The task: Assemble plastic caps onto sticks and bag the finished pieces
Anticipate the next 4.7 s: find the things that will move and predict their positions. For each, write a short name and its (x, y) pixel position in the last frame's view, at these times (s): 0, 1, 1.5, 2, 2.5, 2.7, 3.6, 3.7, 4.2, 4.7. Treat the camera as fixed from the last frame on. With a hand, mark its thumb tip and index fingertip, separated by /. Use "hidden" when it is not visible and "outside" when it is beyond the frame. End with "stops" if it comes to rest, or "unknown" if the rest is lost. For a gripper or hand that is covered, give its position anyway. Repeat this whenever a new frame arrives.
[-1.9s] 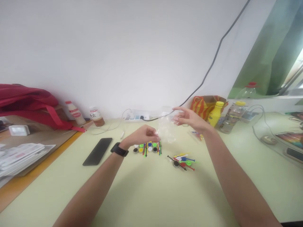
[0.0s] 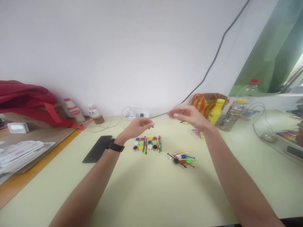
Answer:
clear plastic bag: (162, 120) (161, 120) (165, 128) (164, 131) (160, 123) (158, 124) (161, 127) (161, 127) (164, 127) (165, 127)
yellow stick with cap: (179, 155) (179, 155) (179, 155) (179, 155) (179, 155) (179, 155) (177, 116) (177, 114) (168, 125) (162, 133)
left hand: (154, 125)/(155, 127) (153, 118)/(154, 109) (170, 144)/(171, 116) (165, 139)/(168, 117) (158, 135)/(157, 118) (155, 130)/(157, 119) (157, 138)/(163, 124) (158, 138)/(163, 124) (161, 138)/(166, 124) (160, 136)/(167, 126)
right hand: (175, 117)/(170, 114) (175, 129)/(161, 121) (167, 113)/(153, 124) (162, 117)/(155, 127) (184, 136)/(181, 135) (190, 153)/(188, 150) (183, 115)/(181, 114) (183, 113)/(181, 112) (172, 122)/(170, 120) (175, 118)/(174, 122)

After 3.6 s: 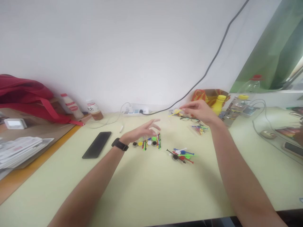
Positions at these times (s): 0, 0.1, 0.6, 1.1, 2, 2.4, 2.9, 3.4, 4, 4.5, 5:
yellow stick with cap: (177, 112) (177, 110) (167, 121) (161, 129) (155, 133) (157, 134) (159, 134) (157, 132) (156, 129) (153, 125) (153, 126)
blue stick with cap: (183, 152) (183, 152) (183, 152) (183, 152) (180, 143) (182, 112) (163, 121) (158, 133) (159, 128) (157, 123) (156, 126)
white stick with cap: (178, 152) (178, 152) (178, 152) (178, 152) (178, 152) (178, 152) (178, 152) (178, 152) (178, 152) (178, 152) (179, 114)
left hand: (156, 134)/(162, 120) (157, 134)/(162, 120) (160, 134)/(165, 120) (158, 132)/(166, 122) (152, 116)/(162, 121) (157, 128)/(165, 123) (158, 127)/(167, 122) (159, 126)/(167, 121) (158, 130)/(163, 126) (161, 130)/(161, 124) (161, 132)/(159, 127)
right hand: (183, 111)/(180, 110) (182, 109)/(180, 108) (171, 119)/(170, 116) (174, 115)/(174, 118) (179, 138)/(179, 139) (188, 105)/(190, 108) (170, 113)/(169, 116) (167, 113)/(166, 121) (177, 114)/(173, 110) (176, 155)/(168, 152) (182, 113)/(182, 113)

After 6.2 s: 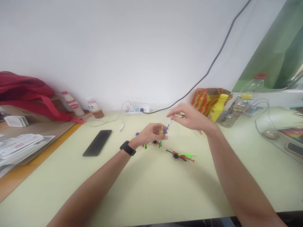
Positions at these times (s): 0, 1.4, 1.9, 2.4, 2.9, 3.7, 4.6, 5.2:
clear plastic bag: (163, 124) (161, 115) (159, 115) (164, 125) stops
yellow stick with cap: (161, 132) (160, 126) (158, 126) (162, 134) hidden hidden hidden (163, 133)
blue stick with cap: (165, 131) (166, 121) (164, 123) (167, 130) (167, 130) (166, 130) (167, 130) (169, 127)
white stick with cap: (167, 128) (162, 122) (159, 123) (163, 130) (163, 131) (162, 132) (162, 131) (163, 128)
black stick with cap: (176, 156) (176, 156) (176, 154) (185, 131) (178, 106) (171, 112) (166, 132) (167, 128)
left hand: (168, 139)/(168, 132) (166, 129)/(164, 123) (165, 128)/(163, 120) (170, 137)/(169, 130) unknown
right hand: (172, 118)/(167, 119) (179, 133)/(178, 133) (175, 158)/(176, 152) (185, 132)/(187, 131) (182, 102)/(184, 105) (173, 111)/(172, 113) (173, 125)/(174, 126) (173, 120)/(172, 123)

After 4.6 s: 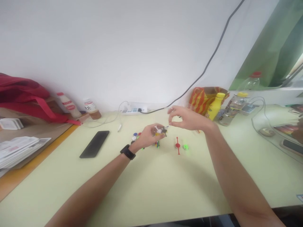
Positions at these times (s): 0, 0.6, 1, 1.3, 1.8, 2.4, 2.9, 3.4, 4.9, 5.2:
black stick with cap: (164, 131) (164, 127) (164, 133) (162, 124) (163, 128) (164, 127) (163, 130) (165, 129) (170, 128) (169, 128)
left hand: (166, 136)/(165, 129) (168, 139)/(169, 126) (165, 135)/(166, 122) (166, 136)/(167, 122) (167, 136)/(166, 128) (166, 136)/(164, 131) stops
right hand: (170, 124)/(171, 125) (170, 119)/(169, 122) (170, 119)/(169, 121) (168, 118)/(168, 120) (168, 120)/(169, 122) (172, 120)/(172, 122) (172, 124)/(171, 124) (176, 127)/(173, 129) (178, 120)/(174, 120) (179, 121)/(174, 122)

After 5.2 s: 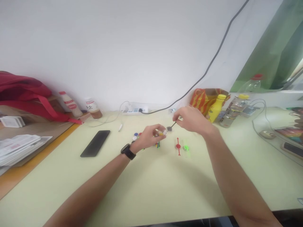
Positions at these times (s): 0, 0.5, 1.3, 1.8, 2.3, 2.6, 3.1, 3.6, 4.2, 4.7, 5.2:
clear plastic bag: (166, 127) (165, 126) (167, 129) (167, 130) (175, 136) (170, 147) (160, 144) (162, 149) (163, 149) (163, 147) (163, 146)
yellow stick with cap: (160, 133) (158, 131) (158, 132) (159, 134) (169, 142) (166, 152) (156, 150) (155, 155) (158, 157) (158, 155) (156, 154)
blue stick with cap: hidden (164, 133) (162, 137) (166, 138) (173, 143) (169, 154) (162, 152) hidden hidden hidden hidden
white stick with cap: (165, 132) (163, 130) (164, 134) (164, 134) (177, 142) (171, 152) (160, 150) (163, 155) (163, 156) (162, 154) (161, 154)
black stick with cap: (169, 129) (167, 126) (170, 131) (168, 133) (176, 137) (174, 149) (161, 146) (163, 153) (168, 155) stops
red stick with cap: (178, 146) (178, 146) (178, 146) (178, 146) (178, 146) (178, 146) (178, 147) (178, 147) (188, 127) (171, 136) (165, 147)
left hand: (166, 136)/(165, 133) (165, 134)/(164, 129) (164, 136)/(166, 129) (167, 139)/(167, 132) (166, 143)/(168, 127) (166, 154)/(165, 146) (164, 156)/(162, 143) (165, 163)/(165, 149) (166, 165)/(165, 154) (165, 161)/(164, 152) (166, 160)/(167, 149)
right hand: (180, 122)/(175, 123) (175, 127)/(174, 123) (182, 129)/(175, 131) (177, 130)/(173, 131) (174, 123)/(173, 126) (174, 129)/(171, 125) (167, 151)/(167, 153) (182, 150)/(177, 151) (196, 123)/(194, 118) (174, 130)/(168, 130) (184, 138)/(190, 143)

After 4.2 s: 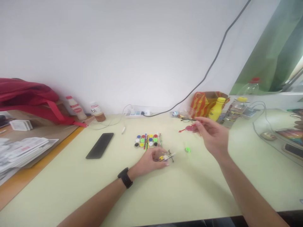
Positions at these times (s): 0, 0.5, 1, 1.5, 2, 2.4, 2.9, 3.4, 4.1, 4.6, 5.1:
clear plastic bag: (166, 150) (165, 148) (166, 147) (166, 147) (166, 148) (164, 148) (162, 146) (161, 148) (167, 145) (166, 154) (164, 157)
yellow stick with cap: (161, 158) (161, 156) (159, 155) (160, 155) (160, 155) (160, 155) hidden hidden (162, 153) (160, 162) (158, 164)
white stick with cap: (166, 157) (165, 155) (164, 155) (165, 155) (165, 156) (166, 155) hidden hidden (167, 154) (164, 163) (162, 165)
black stick with cap: (170, 156) (169, 153) (169, 154) (169, 155) (169, 155) (168, 155) (166, 152) (167, 152) (169, 152) (170, 165) (168, 167)
red stick with cap: (189, 128) (173, 138) (167, 148) (169, 148) (169, 149) (169, 149) hidden hidden (173, 148) (171, 158) (170, 160)
green stick with cap: (187, 149) (187, 149) (187, 149) (187, 150) (181, 126) (166, 142) (160, 151) (160, 152) (165, 151) (164, 159) (163, 160)
left hand: (169, 165)/(168, 155) (168, 161)/(166, 153) (169, 160)/(169, 150) (168, 160)/(170, 151) (170, 161)/(170, 151) (168, 159)/(169, 152) (167, 156)/(166, 149) (168, 157)/(166, 152) (162, 148)/(165, 145) (161, 147)/(161, 147) (161, 147)/(160, 145)
right hand: (197, 124)/(195, 120) (176, 131)/(171, 132) (186, 139)/(192, 144) (195, 153)/(197, 156) (191, 126)/(193, 130) (171, 137)/(172, 145) (170, 136)/(174, 143) (164, 140)/(175, 150) (175, 139)/(174, 144) (174, 147)/(173, 143) (171, 147)/(172, 146)

